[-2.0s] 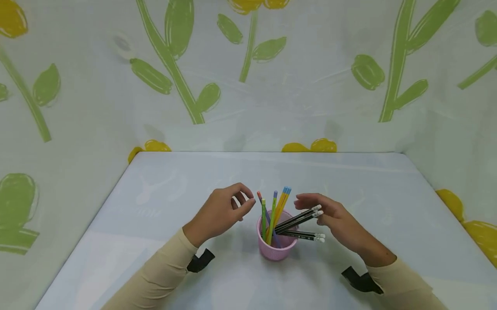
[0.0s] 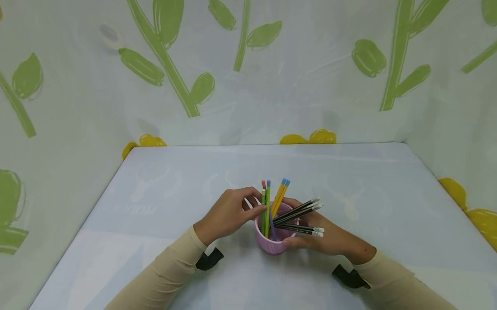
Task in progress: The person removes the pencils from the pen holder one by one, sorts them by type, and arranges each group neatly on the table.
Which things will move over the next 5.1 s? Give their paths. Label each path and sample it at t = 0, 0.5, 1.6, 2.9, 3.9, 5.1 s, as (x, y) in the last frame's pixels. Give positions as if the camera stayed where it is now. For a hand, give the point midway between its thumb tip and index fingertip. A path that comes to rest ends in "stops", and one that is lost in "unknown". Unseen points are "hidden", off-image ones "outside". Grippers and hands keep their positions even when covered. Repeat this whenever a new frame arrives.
green pencil with black tip: (263, 214) (262, 213) (260, 211) (253, 198) (239, 210) (238, 218)
left hand: (263, 209) (262, 208) (262, 202) (243, 178) (239, 187) (238, 199)

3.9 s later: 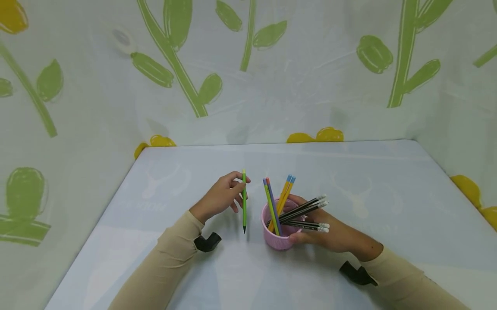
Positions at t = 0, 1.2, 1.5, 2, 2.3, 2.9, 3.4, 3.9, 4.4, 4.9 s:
green pencil with black tip: (245, 201) (243, 211) (244, 210) (242, 212) (239, 233) stops
left hand: (246, 184) (245, 196) (244, 196) (243, 198) (245, 190) (259, 182) (268, 195) stops

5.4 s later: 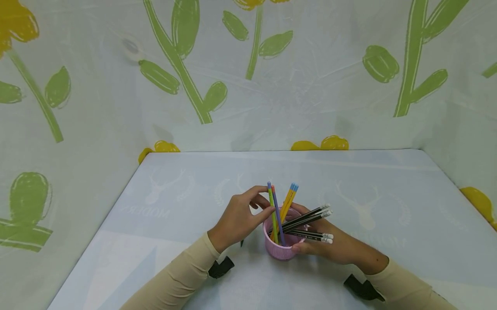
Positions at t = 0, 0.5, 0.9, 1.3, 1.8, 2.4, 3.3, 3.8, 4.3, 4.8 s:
lime pencil with purple eraser: (273, 213) (273, 212) (272, 211) (269, 208) (261, 200) (245, 189) (242, 209) (241, 219) (241, 222) (239, 224)
left hand: (273, 202) (272, 202) (271, 199) (268, 195) (257, 184) (240, 169) (247, 190) (245, 199) (245, 200) (246, 203)

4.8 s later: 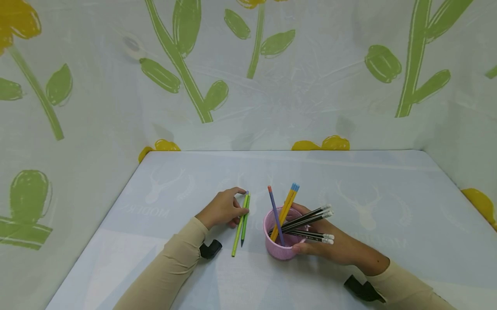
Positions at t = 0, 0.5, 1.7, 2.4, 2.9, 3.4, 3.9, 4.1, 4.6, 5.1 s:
lime pencil with purple eraser: (240, 224) (241, 225) (236, 247) stops
left hand: (246, 203) (246, 203) (258, 195) (266, 199) (273, 206) (274, 210) stops

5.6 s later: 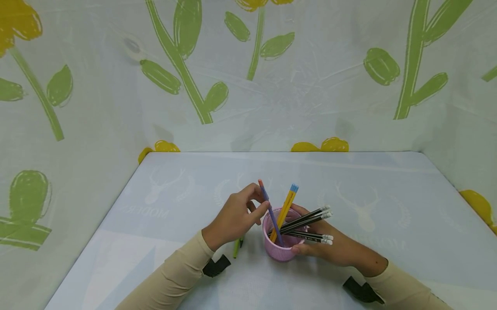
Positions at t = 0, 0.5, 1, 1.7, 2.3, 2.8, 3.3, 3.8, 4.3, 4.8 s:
purple pencil with red eraser: (271, 211) (266, 204) (254, 193) (242, 193) (240, 208) (239, 217) (239, 220) (238, 223) stops
left hand: (268, 204) (261, 193) (249, 180) (241, 174) (243, 189) (244, 199) (243, 202) stops

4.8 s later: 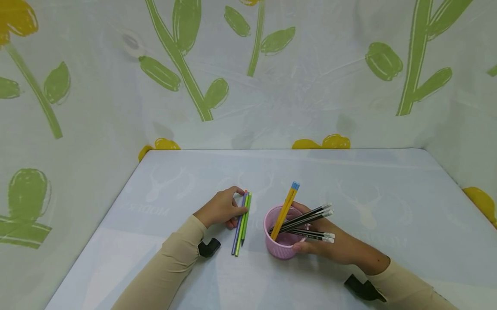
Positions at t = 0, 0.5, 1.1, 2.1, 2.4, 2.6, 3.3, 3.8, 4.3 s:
purple pencil with red eraser: (239, 222) (244, 197) stops
left hand: (245, 203) (248, 191) (278, 204) (284, 209) (283, 209) (283, 210) (284, 210) (284, 210) (281, 206)

